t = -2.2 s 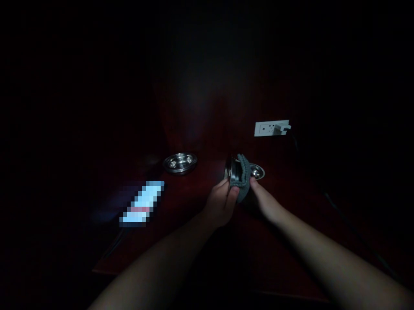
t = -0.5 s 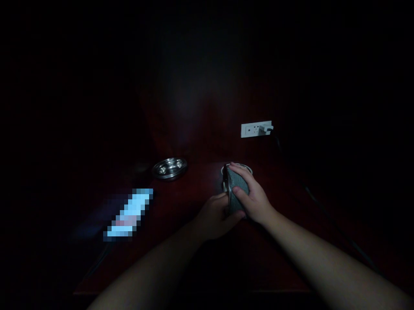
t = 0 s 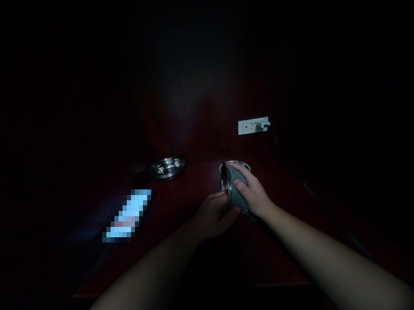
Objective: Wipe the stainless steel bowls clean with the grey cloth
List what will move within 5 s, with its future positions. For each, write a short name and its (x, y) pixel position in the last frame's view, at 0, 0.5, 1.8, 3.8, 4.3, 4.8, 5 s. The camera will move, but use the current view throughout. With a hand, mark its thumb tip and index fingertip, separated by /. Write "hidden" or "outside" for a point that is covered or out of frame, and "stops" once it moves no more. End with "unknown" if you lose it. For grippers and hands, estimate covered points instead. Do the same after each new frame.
grey cloth: (237, 189) (251, 186) (250, 191) hidden (248, 182) stops
stainless steel bowl: (227, 185) (236, 185) (227, 187) (235, 186) (231, 183) stops
left hand: (240, 211)/(238, 213) (240, 213)/(249, 207) (228, 196)/(218, 195) (243, 214)/(238, 204) (239, 211)/(240, 202) (238, 209)/(236, 199) (239, 209)/(236, 198)
right hand: (234, 180)/(227, 165) (249, 164)/(232, 170) (246, 169)/(244, 178) unknown

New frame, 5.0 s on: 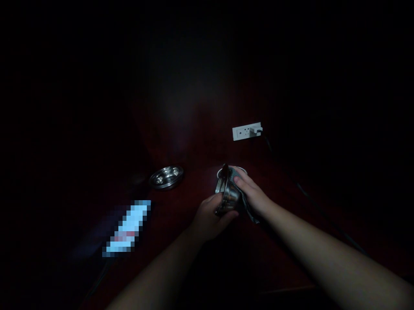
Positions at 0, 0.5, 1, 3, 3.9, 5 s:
grey cloth: (241, 187) (242, 189) (230, 187) (247, 194) (239, 197) (249, 193)
left hand: (237, 214)/(234, 203) (242, 223)/(240, 200) (236, 215)/(239, 200) (245, 230)/(247, 200) (246, 229)/(245, 210) (246, 233)/(253, 207)
right hand: (234, 177)/(227, 168) (232, 179)/(225, 170) (222, 205)/(222, 168) (237, 174)/(226, 179) (234, 191)/(225, 171) (237, 173)/(229, 183)

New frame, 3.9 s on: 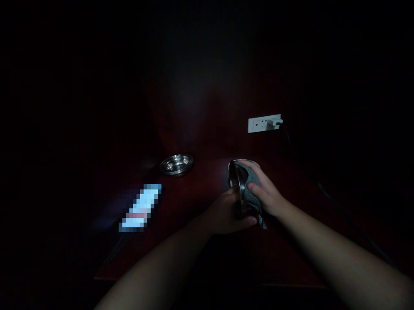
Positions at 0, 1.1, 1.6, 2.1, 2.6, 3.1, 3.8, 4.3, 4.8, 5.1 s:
grey cloth: (253, 191) (263, 188) (261, 190) (259, 192) (255, 187) (257, 188) (261, 188) (266, 183) (263, 185) (256, 183)
stainless steel bowl: (240, 186) (245, 188) (247, 191) (247, 190) (243, 184) (239, 180) (244, 183) (252, 187) (250, 191) (242, 185)
left hand: (257, 223)/(257, 204) (256, 227)/(267, 203) (258, 225)/(263, 201) (252, 218)/(261, 207) (248, 213)/(257, 209) (243, 207)/(260, 197) (246, 211)/(262, 207) (251, 218)/(264, 213) (253, 220)/(258, 212) (251, 215)/(253, 206)
right hand: (248, 184)/(239, 162) (252, 166)/(241, 176) unknown

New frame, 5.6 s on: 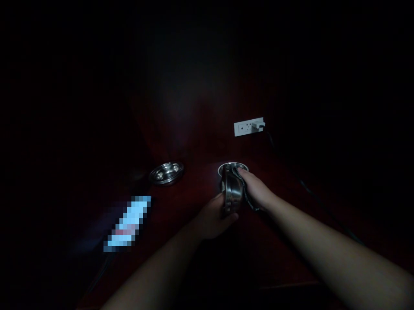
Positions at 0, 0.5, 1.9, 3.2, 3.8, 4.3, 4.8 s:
grey cloth: (245, 187) (236, 180) (247, 186) (236, 179) (240, 181) (243, 186) (246, 184)
left hand: (240, 217)/(242, 198) (239, 211)/(239, 197) (238, 212)/(249, 200) (241, 215)/(244, 200) (243, 216)/(247, 211) (241, 212)/(247, 199) (234, 207)/(243, 192)
right hand: (237, 168)/(229, 172) (242, 183)/(232, 174) (243, 167)/(230, 173) (235, 194)/(227, 166) (243, 178)/(229, 164) (237, 173)/(228, 170) (242, 172)/(236, 162)

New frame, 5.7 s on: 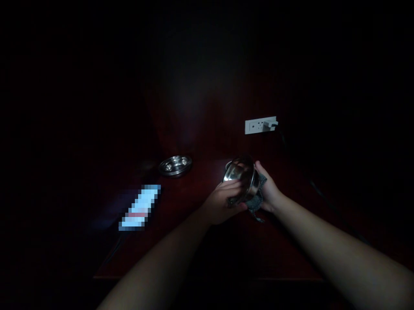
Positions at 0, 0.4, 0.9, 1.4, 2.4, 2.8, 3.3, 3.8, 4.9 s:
grey cloth: (257, 192) (253, 192) (254, 176) (260, 180) (264, 178) (255, 179) (261, 172) (262, 167) (269, 172)
stainless steel bowl: (241, 180) (236, 179) (239, 177) (244, 179) (213, 167) (212, 170) (214, 169) (244, 165) (250, 167)
stainless steel bowl: (243, 166) (243, 166) (243, 166) (243, 166) (243, 166) (244, 168) (259, 160) (264, 155) (259, 160)
left hand: (250, 209)/(256, 197) (245, 203)/(246, 186) (246, 196)/(248, 196) (251, 206)/(257, 200) (221, 179)/(219, 181) (217, 181)/(215, 179) (218, 181)/(219, 178) (247, 176)/(249, 174) (245, 173)/(248, 170)
right hand: (255, 161)/(239, 169) (254, 163)/(234, 172) (257, 162)/(246, 164) (258, 161)/(246, 167) (263, 167)/(260, 167) (253, 179)/(249, 172) (261, 168)/(257, 165) (263, 166)/(259, 161) (271, 166)/(265, 162)

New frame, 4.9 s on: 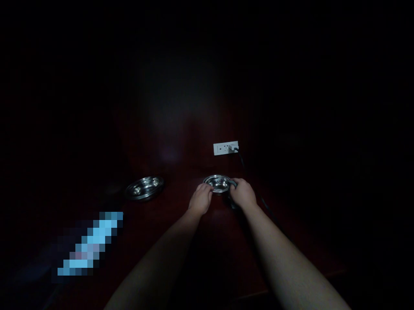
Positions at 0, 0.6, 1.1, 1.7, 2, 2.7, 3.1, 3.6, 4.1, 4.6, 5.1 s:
grey cloth: (232, 191) (228, 197) (227, 198) (225, 196) (216, 206) (215, 203) (219, 187) (212, 194) (202, 195) (221, 183) (211, 205)
stainless steel bowl: (145, 187) (145, 187) (145, 187) (145, 187) (145, 187) (146, 187) (186, 189) (196, 197) (189, 197) (194, 203) (193, 208)
left hand: (212, 193)/(215, 190) (211, 192)/(215, 191) (212, 193)/(216, 190) (213, 194)/(215, 189) (180, 194)/(178, 181) (144, 187)/(144, 185) (171, 179)/(173, 184) (183, 193)/(187, 202) (172, 192)/(178, 208) (165, 190)/(174, 203) (167, 190)/(175, 204)
right hand: (232, 186)/(228, 182) (228, 191)/(225, 190) (227, 191)/(223, 189) (226, 190)/(222, 188) (214, 196)/(210, 197) (213, 195)/(214, 193) (223, 180)/(226, 182) (210, 189)/(212, 188) (202, 199)/(200, 180) (225, 180)/(219, 180) (207, 190)/(207, 204)

